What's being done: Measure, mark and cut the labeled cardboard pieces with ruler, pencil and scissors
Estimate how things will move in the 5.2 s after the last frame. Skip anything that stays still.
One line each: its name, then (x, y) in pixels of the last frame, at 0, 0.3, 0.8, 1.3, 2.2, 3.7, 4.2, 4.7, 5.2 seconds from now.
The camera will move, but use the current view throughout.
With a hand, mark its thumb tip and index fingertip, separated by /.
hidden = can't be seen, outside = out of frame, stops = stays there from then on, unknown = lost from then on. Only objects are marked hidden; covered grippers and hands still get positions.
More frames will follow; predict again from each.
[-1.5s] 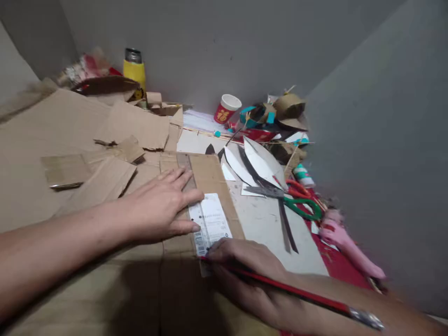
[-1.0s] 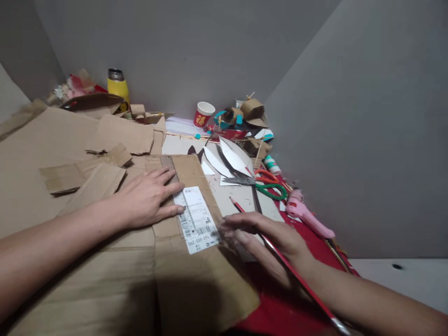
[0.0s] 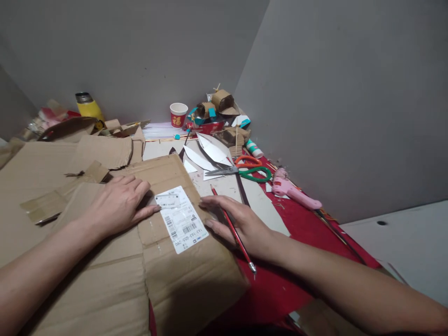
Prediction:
red pencil: (233, 230) (231, 230) (233, 225) (238, 223) (232, 245) (235, 235) stops
clear plastic ruler: (148, 199) (140, 204) (143, 204) (149, 217) (165, 251) (176, 239) (174, 239) (175, 247) (173, 243)
left hand: (158, 206)/(145, 199) (154, 208)/(146, 204) (140, 217)/(144, 212) (159, 238)/(162, 245) (152, 271)/(159, 272) unknown
right hand: (207, 223)/(201, 204) (206, 222)/(200, 203) (207, 218)/(201, 200) (211, 215)/(206, 197) (210, 236)/(199, 224) (221, 231)/(208, 219) (221, 230)/(207, 219) (219, 232)/(206, 221) (220, 230)/(208, 223)

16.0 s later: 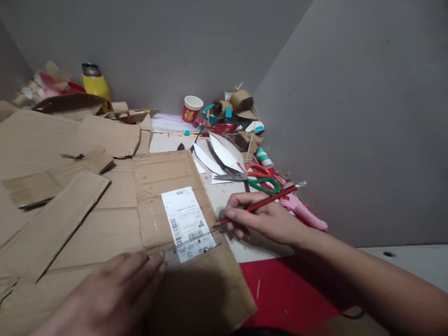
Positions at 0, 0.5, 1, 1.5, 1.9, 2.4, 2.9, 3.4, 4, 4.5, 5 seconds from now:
cardboard piece with white shipping label: (186, 231) (186, 231) (186, 231) (186, 231) (170, 237) (145, 175) (125, 168) (116, 170) (131, 178) (125, 175) (146, 196)
red pencil: (260, 203) (336, 260) (268, 245) (244, 237) (251, 235) (166, 203) stops
clear plastic ruler: (178, 250) (156, 294) (100, 229) (107, 234) (78, 234) hidden hidden hidden hidden hidden hidden
scissors with green and orange handles: (249, 178) (249, 178) (249, 178) (249, 178) (249, 178) (249, 178) (239, 175) (254, 169) (291, 198) (264, 231) (263, 236)
left hand: (135, 292)/(169, 273) (137, 286)/(161, 256) (89, 254)/(97, 224) (141, 252)/(127, 229) (158, 255)/(146, 237) (108, 189)/(108, 166) (67, 186)/(73, 159) (18, 201)/(47, 158) (46, 210)/(61, 162) (12, 228)/(49, 163) (66, 231)/(88, 183)
right hand: (221, 212)/(232, 223) (267, 234)/(244, 236) (235, 237)/(230, 226) (221, 236)/(218, 222) (234, 231)/(224, 214) (225, 197)/(215, 167) (243, 177)/(241, 171) (266, 174)/(266, 169) (283, 194)/(244, 200) (265, 235)/(210, 219) (204, 248)/(180, 205)

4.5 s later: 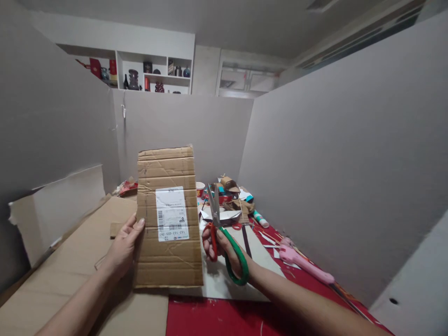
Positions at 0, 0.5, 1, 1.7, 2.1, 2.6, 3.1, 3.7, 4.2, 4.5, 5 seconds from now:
cardboard piece with white shipping label: (169, 217) (176, 228) (172, 207) (166, 180) (174, 187) (179, 192) (180, 192) (180, 194) (182, 194) (182, 195) (187, 200)
scissors with green and orange handles: (221, 233) (218, 232) (217, 238) (217, 246) (213, 250) (212, 247) stops
left hand: (148, 220)/(148, 210) (155, 226)/(156, 219) (175, 253)/(176, 237) (153, 225)/(154, 230) (161, 232)/(161, 232) (166, 235)/(165, 240) (166, 235)/(167, 245) (168, 236)/(169, 253) (169, 236)/(168, 249) (168, 236)/(168, 251) (169, 244)/(172, 263)
right hand: (216, 230)/(205, 238) (198, 239)/(190, 225) unknown

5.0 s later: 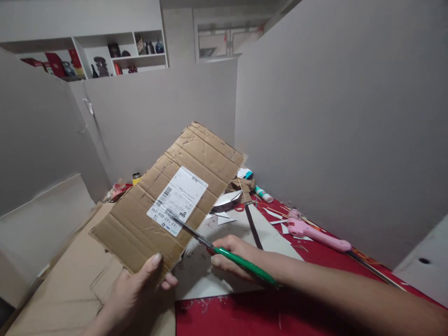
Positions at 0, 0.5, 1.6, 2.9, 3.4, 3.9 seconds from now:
cardboard piece with white shipping label: (174, 199) (173, 201) (173, 223) (179, 233) (180, 238) (182, 239)
scissors with green and orange handles: (211, 246) (213, 249) (218, 264) (228, 287) (229, 289) (233, 293)
left hand: (161, 256)/(168, 276) (117, 240)/(129, 223) (135, 254)/(141, 234) (145, 268)/(156, 249) (147, 268)/(157, 246) (150, 270)/(159, 249)
right hand: (210, 260)/(226, 266) (207, 267)/(224, 270) (217, 280)/(228, 288) (227, 311)/(250, 316) (227, 320)/(247, 319) (232, 324)/(246, 320)

